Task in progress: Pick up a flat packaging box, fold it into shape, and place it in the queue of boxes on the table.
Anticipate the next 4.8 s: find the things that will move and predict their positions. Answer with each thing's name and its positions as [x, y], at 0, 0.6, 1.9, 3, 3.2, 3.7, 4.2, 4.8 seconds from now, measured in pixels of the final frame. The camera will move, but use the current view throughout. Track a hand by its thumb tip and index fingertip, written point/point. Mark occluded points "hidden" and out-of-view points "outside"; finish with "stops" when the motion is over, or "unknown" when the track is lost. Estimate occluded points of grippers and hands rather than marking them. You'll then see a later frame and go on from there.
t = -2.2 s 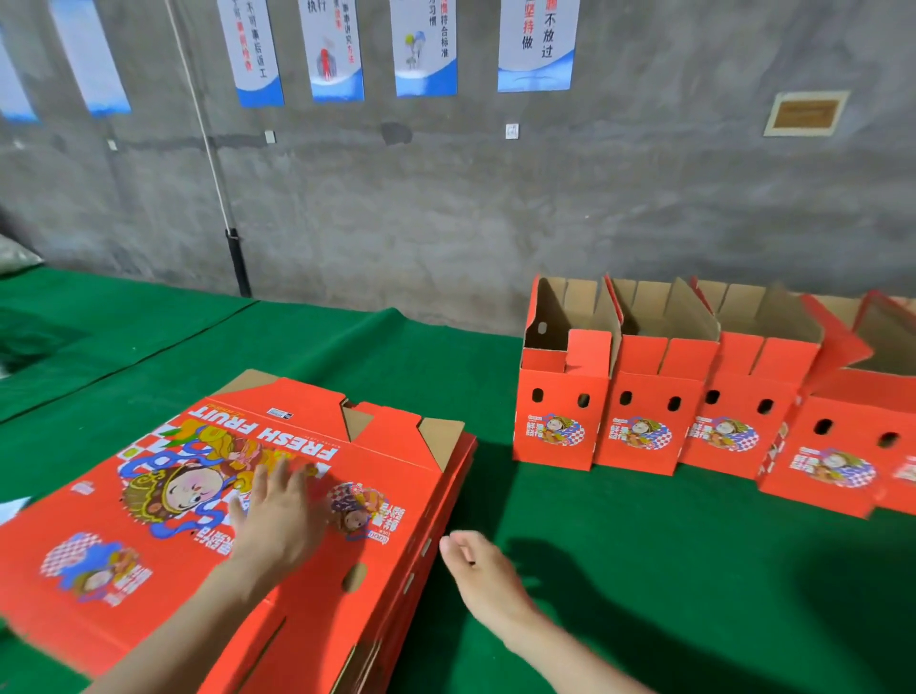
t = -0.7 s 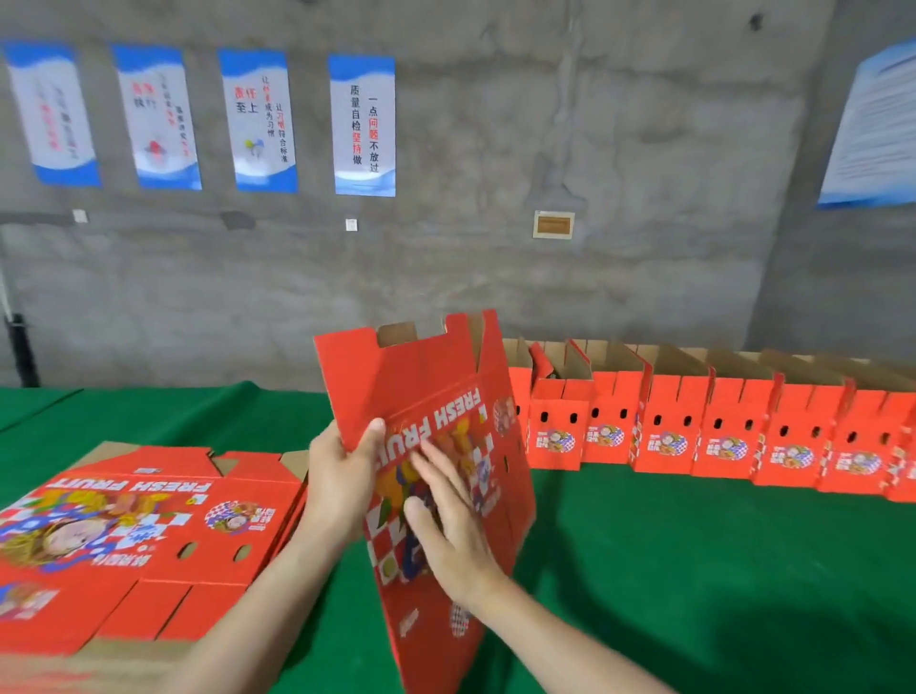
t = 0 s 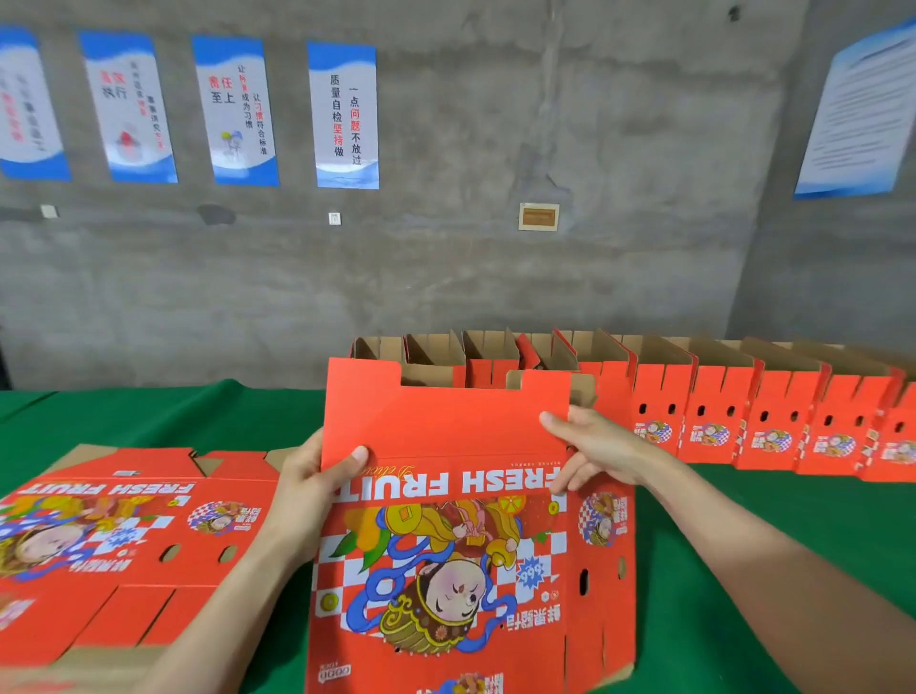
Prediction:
red Fresh Fruit cardboard box: [472, 529] [480, 533] [496, 565] [496, 569] [494, 570] stops
left hand: [365, 450]/[367, 434] [361, 434]/[376, 456] [399, 494]/[378, 460] [435, 498]/[420, 421] [418, 474]/[424, 446] [418, 482]/[424, 438] [420, 476]/[426, 435] [411, 484]/[424, 412]
right hand: [535, 420]/[532, 418] [568, 395]/[563, 419] [582, 479]/[601, 506] [543, 493]/[533, 438] [543, 491]/[533, 439] [595, 446]/[632, 395] [572, 502]/[550, 470] [571, 489]/[562, 493]

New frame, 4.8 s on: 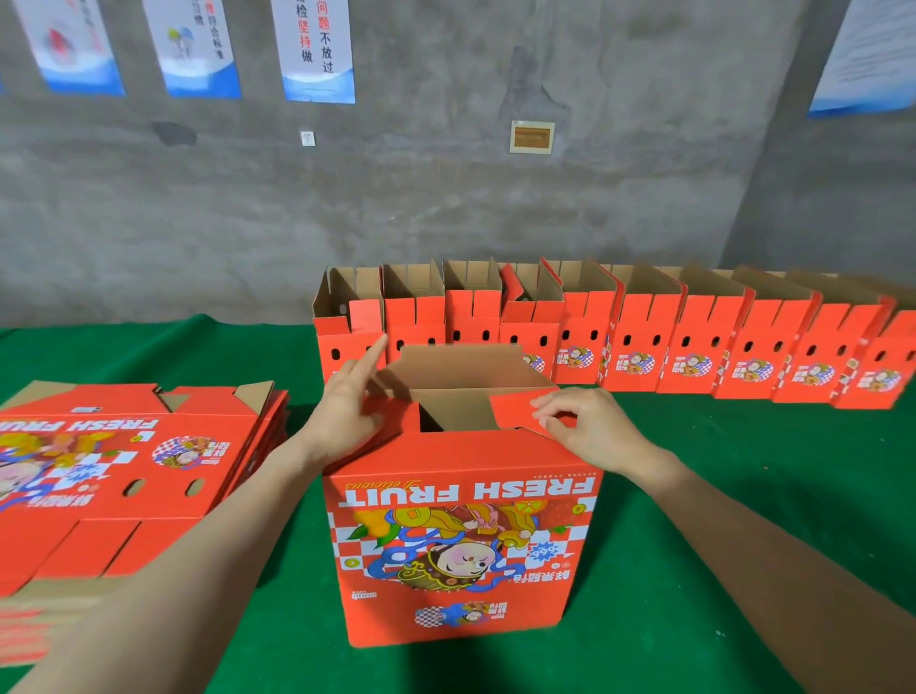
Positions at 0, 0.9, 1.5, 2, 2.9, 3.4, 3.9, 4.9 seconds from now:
red Fresh Fruit cardboard box: [461, 504] [461, 507] [464, 514] [463, 526] [443, 443] [422, 453] [371, 464] [499, 434]
left hand: [377, 416]/[389, 341] [416, 431]/[395, 381] [417, 431]/[393, 383] [370, 416]/[336, 393] [282, 426]/[292, 413] [340, 470]/[341, 452] [349, 478]/[338, 460] [469, 512]/[471, 508]
right hand: [544, 419]/[534, 422] [493, 428]/[505, 376] [495, 424]/[507, 378] [569, 404]/[556, 419] [540, 457]/[547, 375] [476, 515]/[469, 457] [437, 552]/[403, 521] [494, 527]/[526, 495]

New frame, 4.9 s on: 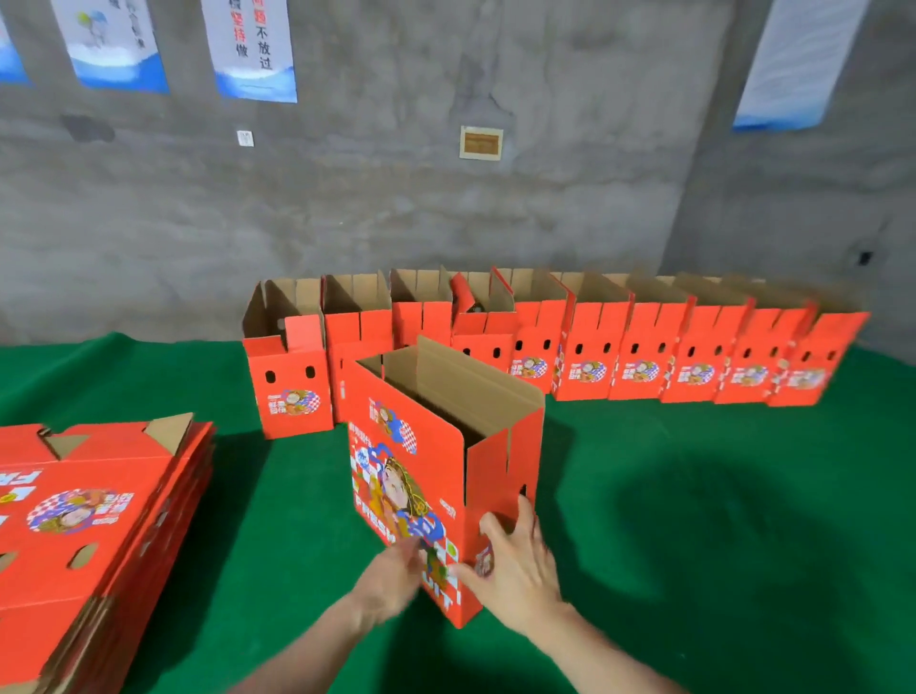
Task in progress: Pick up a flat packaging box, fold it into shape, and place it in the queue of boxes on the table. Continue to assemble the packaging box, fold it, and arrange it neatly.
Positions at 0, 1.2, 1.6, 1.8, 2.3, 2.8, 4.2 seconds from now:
red Fresh Fruit cardboard box: [447, 472] hidden [743, 386] [749, 385] [766, 382] [743, 413] [743, 413]
red Fresh Fruit cardboard box: [64, 529] hidden hidden hidden hidden outside [95, 504]
left hand: [419, 552]/[422, 545] [520, 518]/[509, 508] unknown

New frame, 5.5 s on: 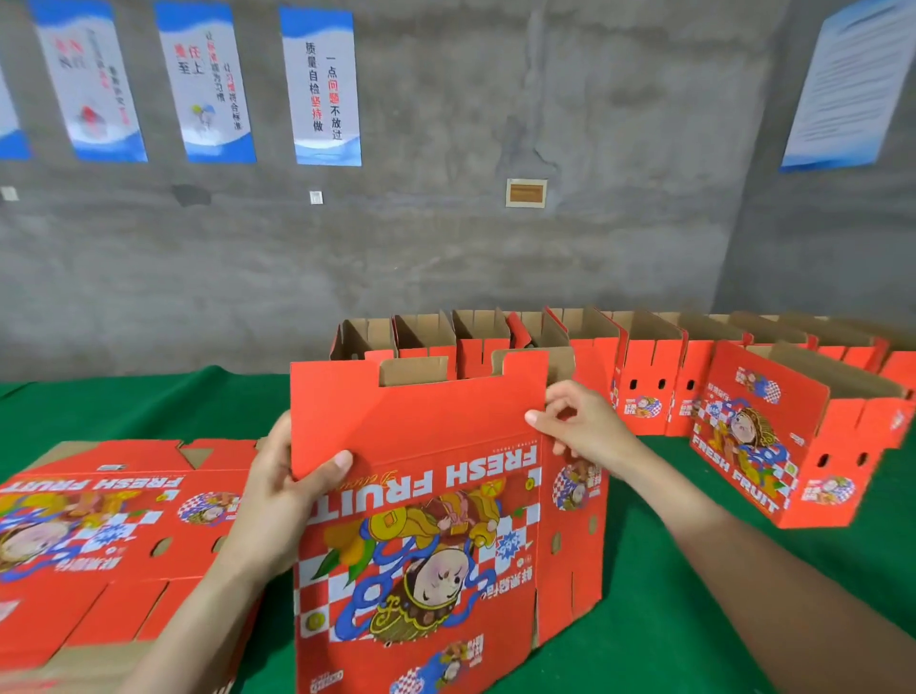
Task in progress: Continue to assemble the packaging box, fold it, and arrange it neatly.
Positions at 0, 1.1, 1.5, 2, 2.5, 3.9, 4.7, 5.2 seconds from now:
red Fresh Fruit cardboard box: [447, 522] [481, 525] [490, 512] [494, 529] [498, 541] [488, 537] stops
left hand: [346, 456]/[335, 409] [362, 458]/[378, 433] [378, 494]/[391, 457] [369, 444]/[381, 432] [368, 454]/[377, 431] [407, 487]/[363, 422] [424, 466]/[423, 416] [421, 462]/[423, 413]
right hand: [524, 415]/[539, 402] [576, 407]/[558, 405] [597, 413]/[582, 416] [604, 427]/[625, 481] [589, 451]/[591, 484] [559, 477]/[518, 424] [558, 471]/[555, 409] [578, 479]/[553, 423]

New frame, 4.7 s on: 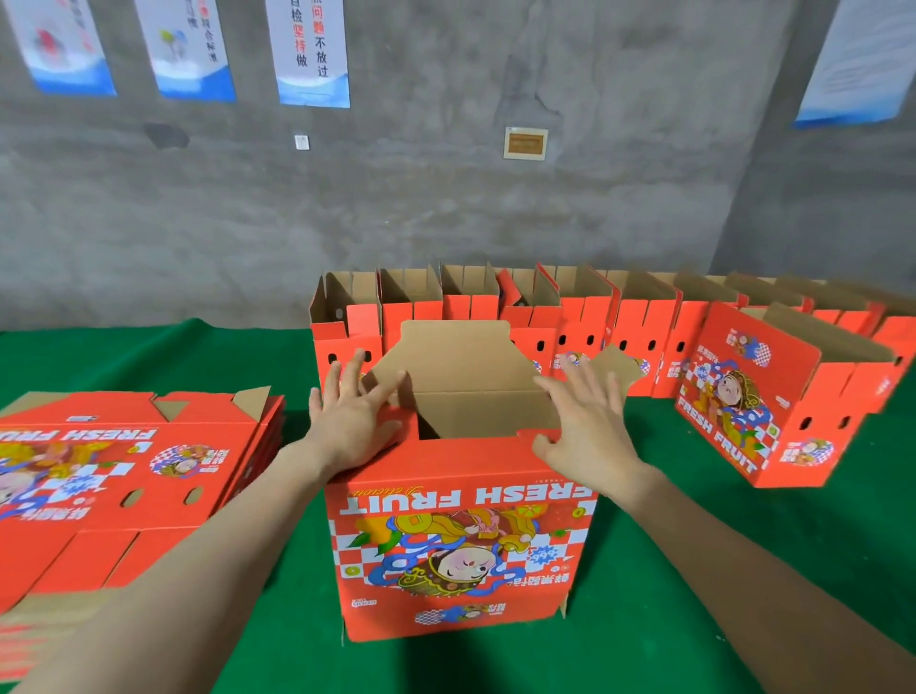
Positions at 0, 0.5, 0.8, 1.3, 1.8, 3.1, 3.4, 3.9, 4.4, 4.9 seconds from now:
red Fresh Fruit cardboard box: [461, 498] [457, 499] [458, 499] [460, 506] [461, 514] [448, 491] [431, 435] [461, 448] [571, 452] [568, 447]
left hand: [400, 422]/[400, 371] [396, 417]/[400, 368] [395, 419]/[399, 387] [415, 424]/[388, 416] [425, 438]/[399, 383] [362, 422]/[340, 387] [314, 390]/[297, 390] [312, 436]/[331, 434] [416, 516]/[413, 498] [493, 558]/[483, 527]
right hand: [537, 429]/[537, 366] [557, 437]/[533, 380] [548, 442]/[540, 444] [538, 408]/[542, 410] [501, 431]/[507, 387] [561, 452]/[551, 486] [557, 405]/[543, 429] [553, 487]/[555, 434] [576, 529]/[584, 507] [564, 526]/[585, 513]

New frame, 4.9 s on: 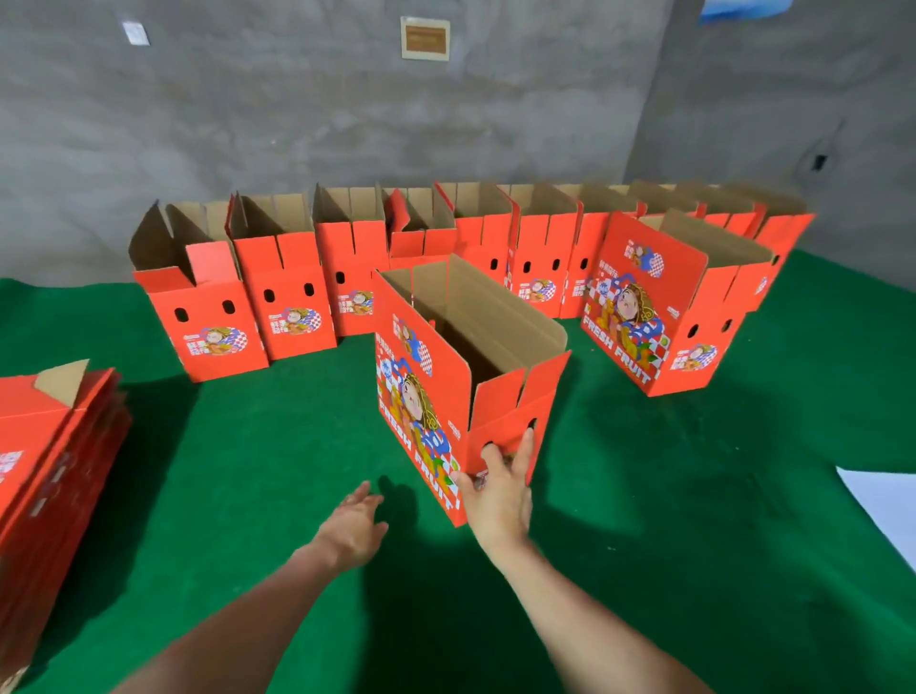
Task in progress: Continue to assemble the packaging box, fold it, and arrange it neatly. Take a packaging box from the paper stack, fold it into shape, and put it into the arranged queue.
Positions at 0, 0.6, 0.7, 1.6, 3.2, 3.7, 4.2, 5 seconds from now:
red Fresh Fruit cardboard box: [467, 384] [618, 321] [629, 317] [624, 308] stops
red Fresh Fruit cardboard box: [29, 436] [29, 436] [29, 436] [29, 436] outside [134, 325] [275, 395] [307, 441]
left hand: [385, 516]/[376, 484] [420, 520]/[430, 453] [418, 518]/[431, 453] [423, 507]/[412, 457] outside [51, 336]/outside outside outside
right hand: [456, 473]/[478, 455] [603, 379]/[624, 370] [611, 370]/[632, 362] [548, 344]/[548, 333] [47, 480]/[59, 482] [94, 432]/[39, 408] [173, 384]/[168, 307] [354, 264]/[355, 274]

